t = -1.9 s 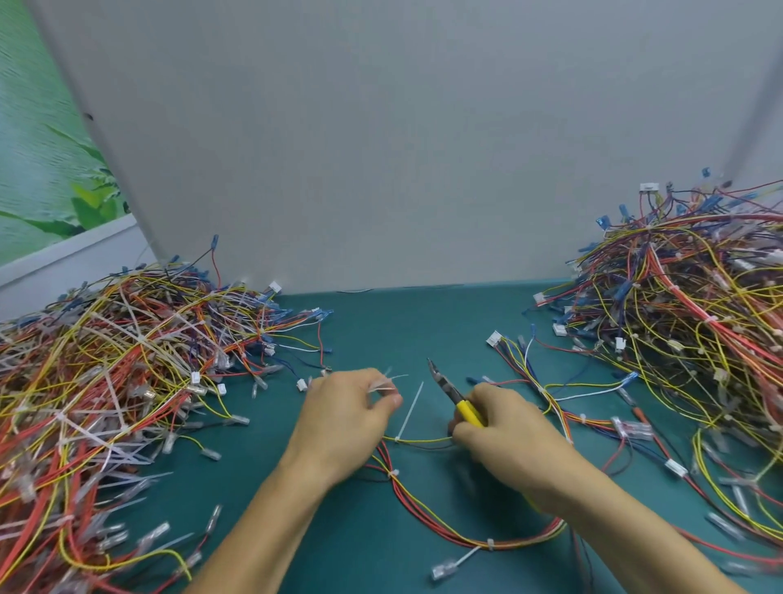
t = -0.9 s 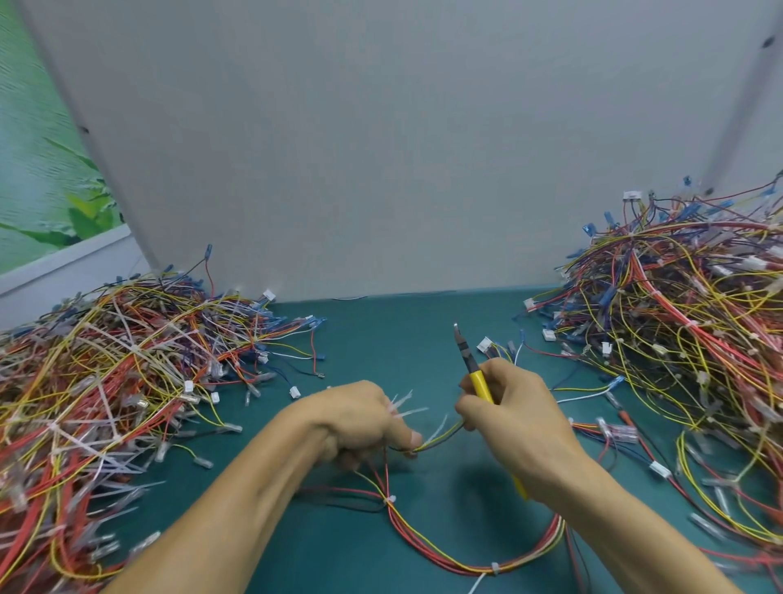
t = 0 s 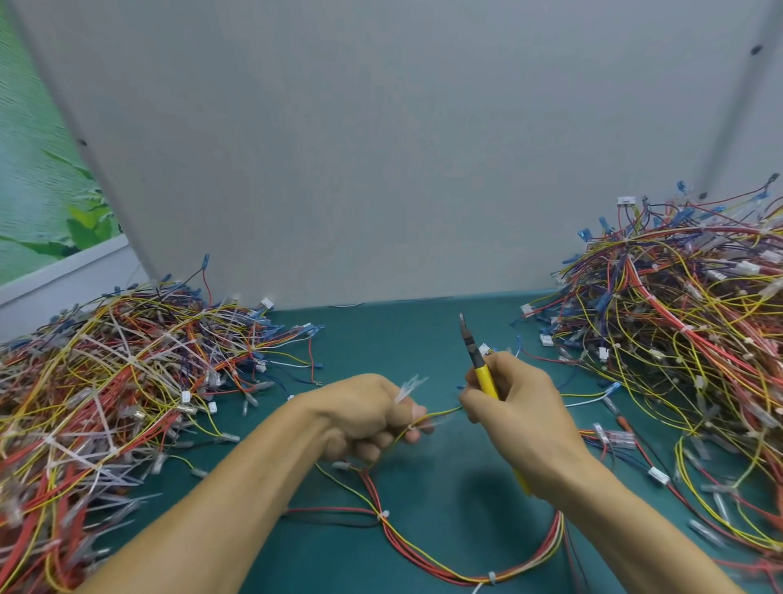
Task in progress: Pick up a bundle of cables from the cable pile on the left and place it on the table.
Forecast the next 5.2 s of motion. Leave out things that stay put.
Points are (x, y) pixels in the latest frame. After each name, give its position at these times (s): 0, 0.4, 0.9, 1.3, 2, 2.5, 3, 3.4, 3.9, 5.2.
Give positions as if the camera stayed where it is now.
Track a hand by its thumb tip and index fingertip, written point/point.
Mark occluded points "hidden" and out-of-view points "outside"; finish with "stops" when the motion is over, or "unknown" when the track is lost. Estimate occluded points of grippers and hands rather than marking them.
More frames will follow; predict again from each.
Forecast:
yellow-handled cutting pliers: (485, 380) (475, 447) (464, 471) (459, 484) (458, 483) (454, 482) (519, 385) (525, 391) (514, 389) (661, 342)
red and yellow cable bundle: (492, 578) (475, 564) (477, 565) (476, 564) (477, 564) (478, 563) (536, 538) (527, 548) (465, 578) (472, 374)
bunch of white zip tie offcuts: (407, 389) (382, 432) (372, 437) (372, 440) (375, 441) (371, 438) (523, 574) outside outside hidden
left hand: (421, 412)/(427, 433) (406, 443)/(403, 453) (396, 452)/(399, 461) (400, 452)/(400, 457) (399, 459)/(399, 469) (395, 452)/(393, 465) (503, 551)/(485, 555) (514, 572)/(516, 557) (413, 513)/(363, 513) (305, 319)/(304, 317)
right hand: (466, 392)/(471, 390) (473, 466)/(474, 455) (464, 462)/(452, 445) (457, 473)/(447, 457) (467, 472)/(461, 470) (465, 471)/(456, 468) (513, 391)/(511, 387) (520, 394)/(534, 393) (519, 399)/(528, 392) (623, 316)/(627, 316)

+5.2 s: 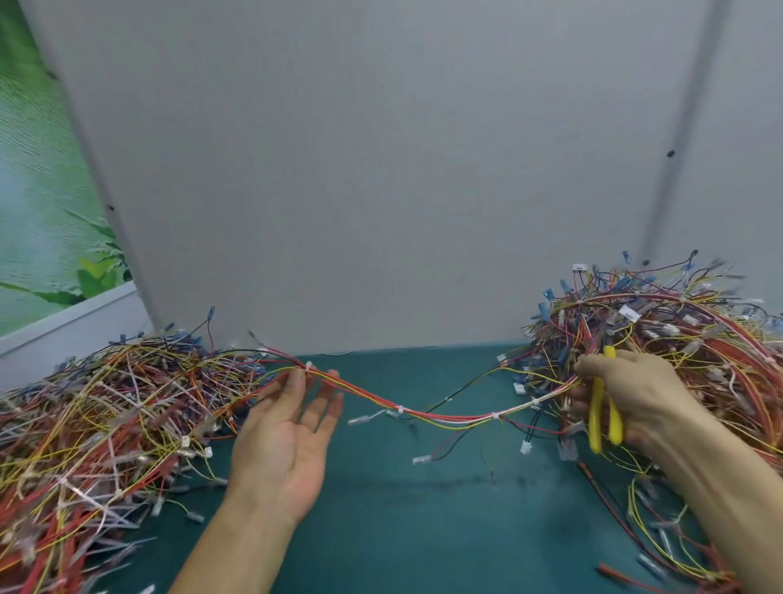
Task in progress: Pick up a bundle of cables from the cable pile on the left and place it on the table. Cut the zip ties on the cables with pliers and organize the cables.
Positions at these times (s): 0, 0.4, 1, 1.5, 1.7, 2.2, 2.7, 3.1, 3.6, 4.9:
yellow-handled cutting pliers: (603, 392) (592, 406) (538, 384) (589, 374) (590, 363) (516, 325) (486, 349) (491, 328) (625, 193) (476, 464)
red and yellow cable bundle: (447, 419) (428, 481) (425, 531) (435, 432) (441, 438) (458, 439) (442, 397) (465, 365) (561, 228) hidden
left hand: (304, 370)/(304, 369) (315, 388)/(314, 382) (343, 416)/(352, 406) (306, 399)/(303, 394) (318, 393)/(313, 389) (452, 445)/(424, 441) (453, 397)/(456, 402) (476, 386)/(479, 367) (418, 422)/(423, 419) (346, 439)/(351, 434)
right hand: (573, 369)/(576, 369) (543, 390)/(547, 390) (505, 399)/(513, 399) (550, 358)/(565, 356) (548, 347)/(565, 342) (486, 339)/(494, 337) (456, 338)/(486, 351) (478, 319)/(482, 323) (636, 199)/(628, 188) (443, 454)/(478, 468)

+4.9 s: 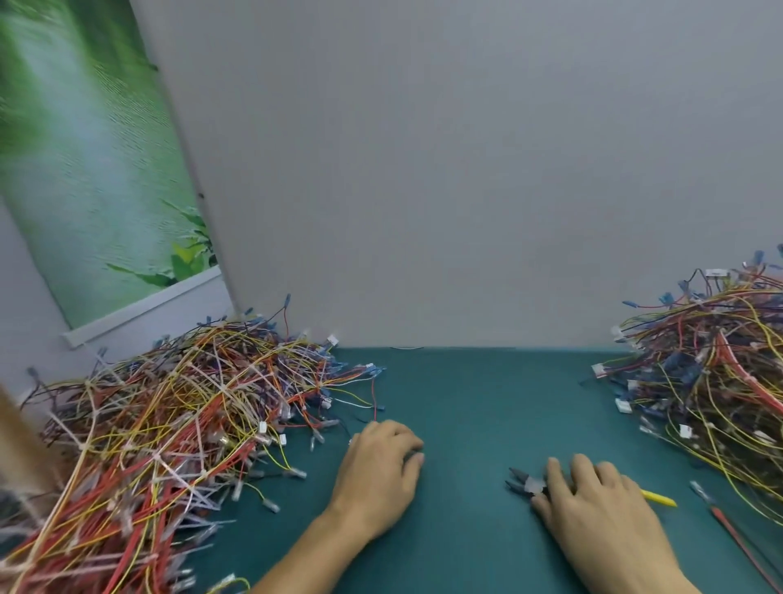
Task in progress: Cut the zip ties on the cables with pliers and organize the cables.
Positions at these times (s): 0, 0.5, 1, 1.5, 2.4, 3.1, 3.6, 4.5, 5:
yellow-handled cutting pliers: (575, 492) (581, 497) (581, 497) (581, 497) (616, 482) hidden hidden (598, 498) (674, 479)
red and yellow cable bundle: hidden hidden (244, 344) (377, 154) (438, 500) hidden hidden (489, 454) (482, 457)
left hand: (422, 444)/(426, 438) (284, 361)/(278, 354) (268, 334)/(268, 344) (360, 124)/(358, 134) (576, 434)/(564, 444) unknown
right hand: (536, 477)/(575, 496) (569, 587)/(595, 548) (527, 499)/(548, 497) (530, 495)/(547, 485) (565, 405)/(568, 424) unknown

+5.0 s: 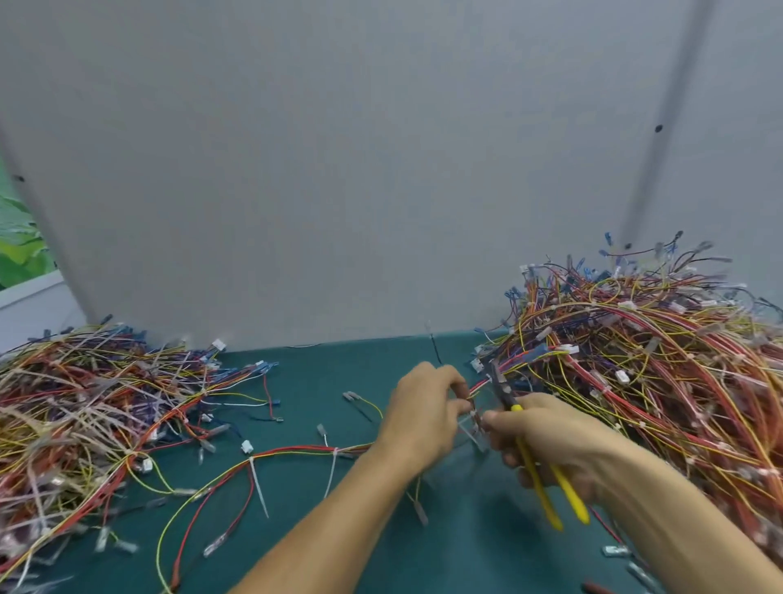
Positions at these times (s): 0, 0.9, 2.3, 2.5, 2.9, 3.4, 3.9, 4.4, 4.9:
yellow-handled cutting pliers: (529, 441) (573, 403) (546, 431) (546, 428) (529, 398) (530, 401) (501, 440) (489, 440) (487, 452)
red and yellow cable bundle: (367, 449) (374, 438) (400, 495) (393, 490) (377, 482) (363, 454) (373, 473) (363, 473) (355, 481)
left hand: (469, 391)/(467, 390) (400, 380)/(375, 354) (389, 454)/(395, 462) (355, 387)/(362, 382) (325, 344)/(336, 343) (299, 332)/(308, 328) (346, 393)/(354, 388) (286, 467)/(307, 449) (216, 480)/(237, 473)
right hand: (480, 417)/(486, 425) (558, 356)/(563, 360) (490, 399)/(523, 393) (489, 394)/(520, 396) (483, 388)/(500, 407) (487, 404)/(515, 425) (494, 441)/(503, 442) (479, 435)/(482, 438) (479, 454)/(480, 456)

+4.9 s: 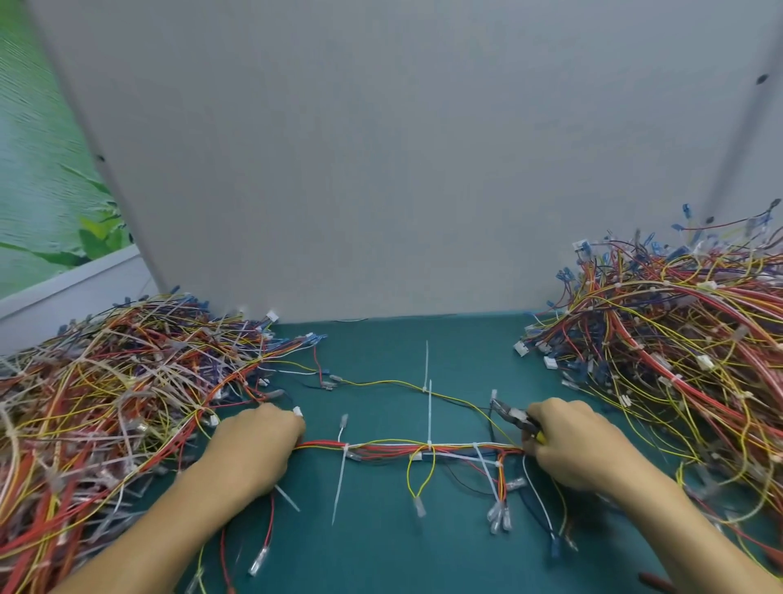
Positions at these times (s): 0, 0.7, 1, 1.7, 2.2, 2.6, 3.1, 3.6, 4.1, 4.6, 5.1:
yellow-handled cutting pliers: (537, 432) (536, 435) (537, 436) (573, 432) (540, 439) (535, 433) (570, 398) (569, 434) (571, 464) (562, 460) (558, 459)
red and yellow cable bundle: (401, 449) (407, 491) (404, 487) (408, 491) (389, 487) (437, 476) (437, 475) (434, 475) (445, 477) stops
left hand: (273, 438)/(291, 434) (358, 447)/(367, 438) (326, 439)/(346, 418) (386, 483)/(385, 459) (368, 467)/(374, 459) (440, 486)/(447, 476) (438, 487)/(445, 484) (454, 446)/(452, 442) (494, 439)/(494, 441) stops
right hand: (528, 434)/(529, 436) (523, 431)/(531, 436) (524, 433)/(527, 436) (558, 457)/(561, 447) (523, 452)/(532, 450) (514, 445)/(520, 442) (526, 379)/(566, 411) (546, 459)/(540, 417) (562, 486)/(545, 442) (553, 474)/(531, 433) (550, 471)/(537, 444)

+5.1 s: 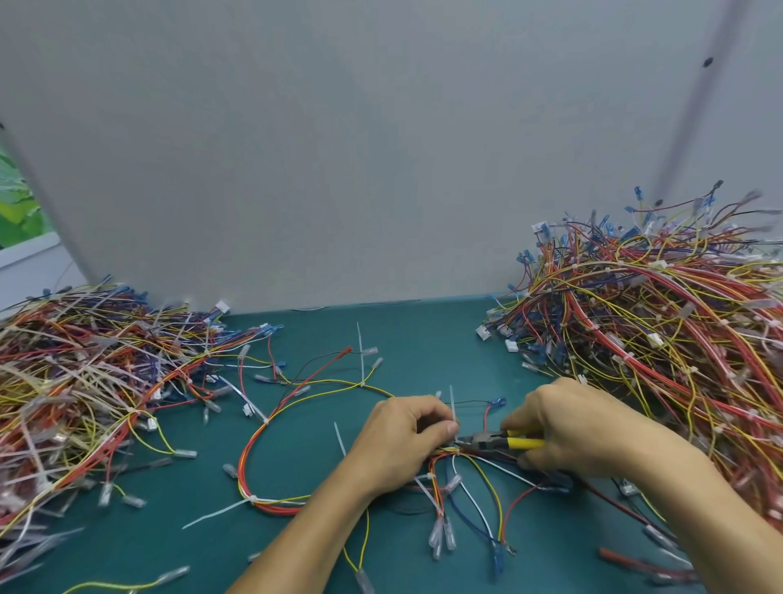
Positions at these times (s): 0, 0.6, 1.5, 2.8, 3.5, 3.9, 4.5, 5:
yellow-handled cutting pliers: (519, 442) (519, 444) (504, 441) (469, 453) (464, 458) (464, 459) (460, 440) (461, 443)
red and yellow cable bundle: (410, 469) (410, 468) (376, 480) (378, 477) (378, 481) (377, 480) (384, 477) (387, 479)
white zip tie offcuts: hidden (451, 405) (361, 424) (386, 417) (389, 419) (385, 417) (345, 428) (390, 448)
left hand: (455, 423)/(457, 431) (454, 422)/(456, 432) (368, 434)/(370, 414) (401, 435)/(396, 437) (402, 437)/(398, 442) (397, 435)/(395, 439) (385, 456)/(414, 470) (414, 472)/(438, 460)
right hand: (511, 455)/(498, 428) (511, 463)/(520, 453) (493, 453)/(484, 430) (472, 452)/(466, 436) (472, 450)/(469, 448) (468, 450)/(463, 444) (458, 445)/(462, 439) (459, 449)/(471, 445)

